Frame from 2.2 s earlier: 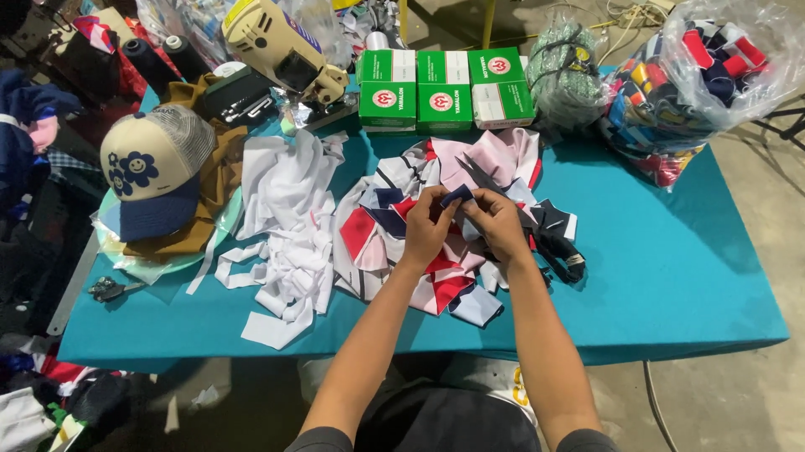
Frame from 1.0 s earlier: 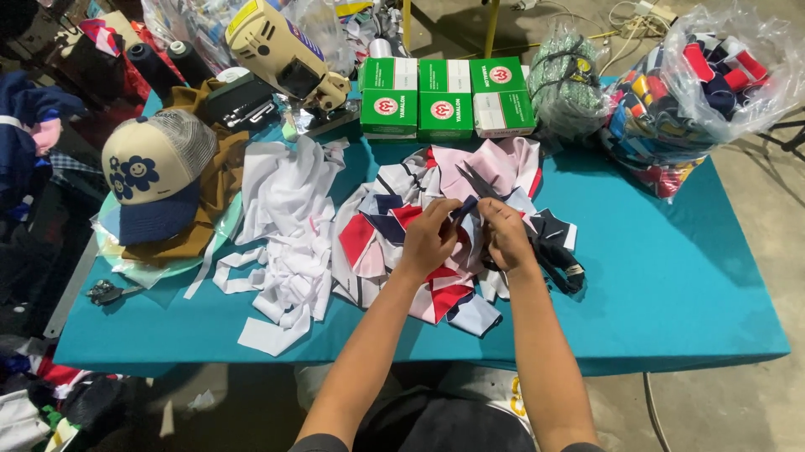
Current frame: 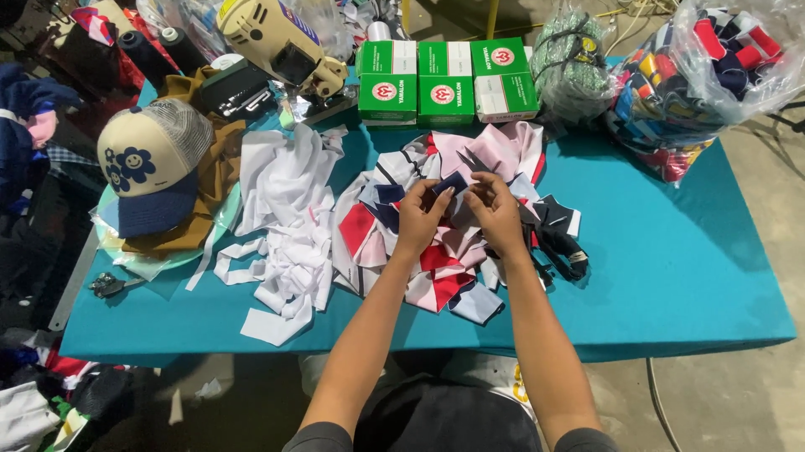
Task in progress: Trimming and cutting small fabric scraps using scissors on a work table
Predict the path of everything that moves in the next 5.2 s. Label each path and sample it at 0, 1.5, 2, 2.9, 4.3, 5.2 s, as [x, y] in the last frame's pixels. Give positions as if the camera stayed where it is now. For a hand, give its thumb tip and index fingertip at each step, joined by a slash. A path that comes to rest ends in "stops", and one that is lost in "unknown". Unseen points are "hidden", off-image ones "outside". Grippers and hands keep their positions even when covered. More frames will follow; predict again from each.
small navy fabric strip: [450, 185] [465, 194] [463, 200] [463, 190] [674, 99] [745, 23]
left hand: [451, 190]/[448, 187] [461, 203]/[460, 188] [452, 209]/[462, 193] [455, 200]/[457, 187] [463, 196]/[460, 195] [465, 200]/[465, 201]
right hand: [466, 194]/[472, 178] [471, 194]/[468, 177] [472, 193]/[468, 186] [469, 200]/[468, 186] [649, 92]/[666, 82] [728, 14]/[729, 28]

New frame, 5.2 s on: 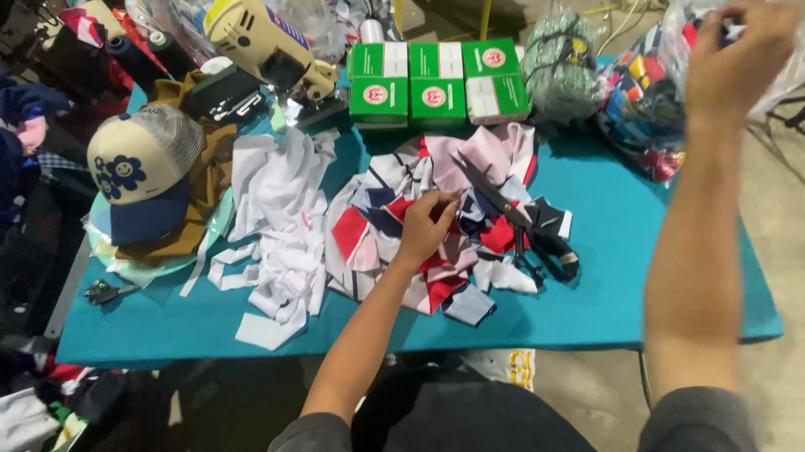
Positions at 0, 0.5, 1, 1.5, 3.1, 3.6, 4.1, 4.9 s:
left hand: [457, 204]/[457, 204] [453, 205]/[453, 203] [458, 205]/[456, 205] [427, 202]/[421, 190] [439, 202]/[433, 197] [441, 204]/[436, 199] [438, 200]/[435, 197] [432, 200]/[427, 197]
right hand: [716, 19]/[716, 33] [455, 204]/[452, 204] [461, 213]/[454, 209] [454, 209]/[460, 194] unknown

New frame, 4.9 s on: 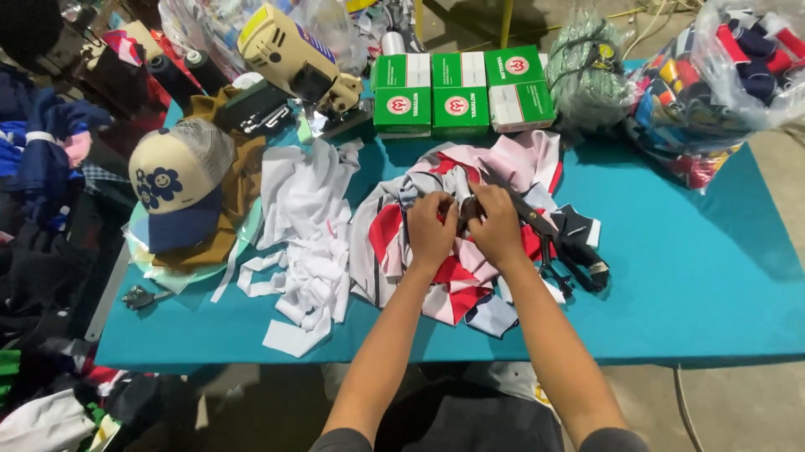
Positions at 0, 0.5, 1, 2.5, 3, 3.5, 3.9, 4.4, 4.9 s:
light blue and navy fabric strip: [505, 223] [505, 223] [505, 223] [485, 224] [502, 151] [465, 202] [476, 196] [479, 200] [464, 210]
left hand: [457, 207]/[452, 203] [459, 215]/[445, 206] [418, 230]/[404, 220] [459, 205]/[454, 185] [475, 223]/[460, 176] [454, 186]/[454, 182] [489, 215]/[469, 177] [469, 217]/[467, 191] [457, 211]/[468, 194]
right hand: [473, 210]/[467, 186] [592, 267]/[598, 252] [566, 214]/[572, 201] [487, 200]/[487, 196] [551, 115]/[560, 91] [477, 196]/[479, 181] [488, 188]/[484, 184] [505, 187]/[497, 183] [480, 202]/[470, 192]

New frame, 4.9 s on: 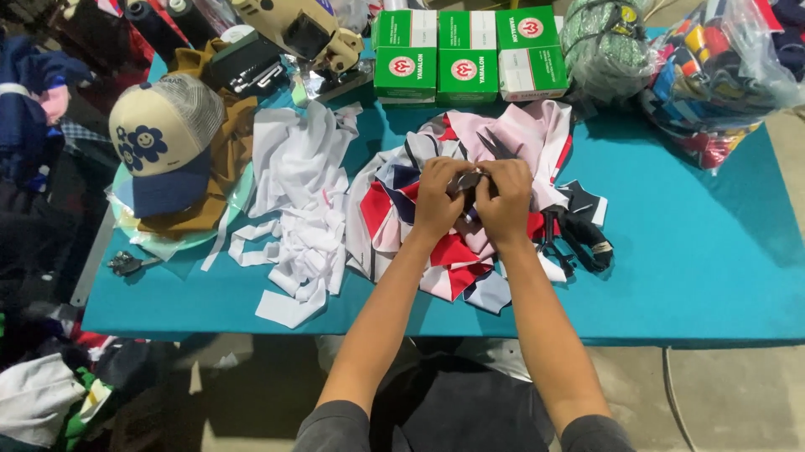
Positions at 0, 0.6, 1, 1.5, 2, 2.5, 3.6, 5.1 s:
light blue and navy fabric strip: [469, 183] [487, 178] [489, 179] [477, 174] [484, 164] [468, 167] [480, 168] [473, 173]
left hand: [461, 185]/[474, 167] [467, 177]/[477, 167] [474, 189]/[482, 170] [436, 164]/[448, 147] [454, 165]/[470, 157] [446, 161]/[446, 145] [487, 185]/[463, 137] [470, 171]/[459, 149]
right hand: [486, 176]/[476, 165] [504, 177]/[504, 153] [506, 173]/[496, 165] [524, 186]/[512, 183] [502, 171]/[516, 145] [478, 176]/[479, 176] [477, 173]/[488, 174] [484, 179]/[479, 170]

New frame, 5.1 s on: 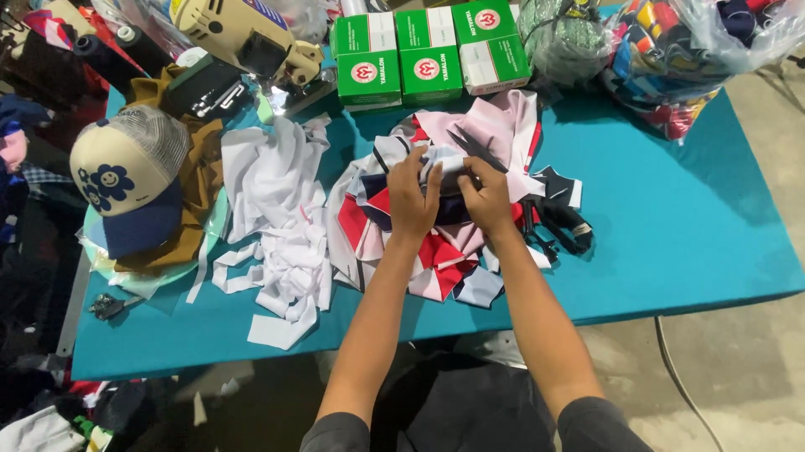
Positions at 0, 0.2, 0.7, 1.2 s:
light blue and navy fabric strip: [445, 169] [446, 168] [445, 181] [445, 187]
left hand: [442, 167]/[429, 147] [443, 171]/[425, 145] [448, 174]/[448, 171] [442, 170]/[442, 158]

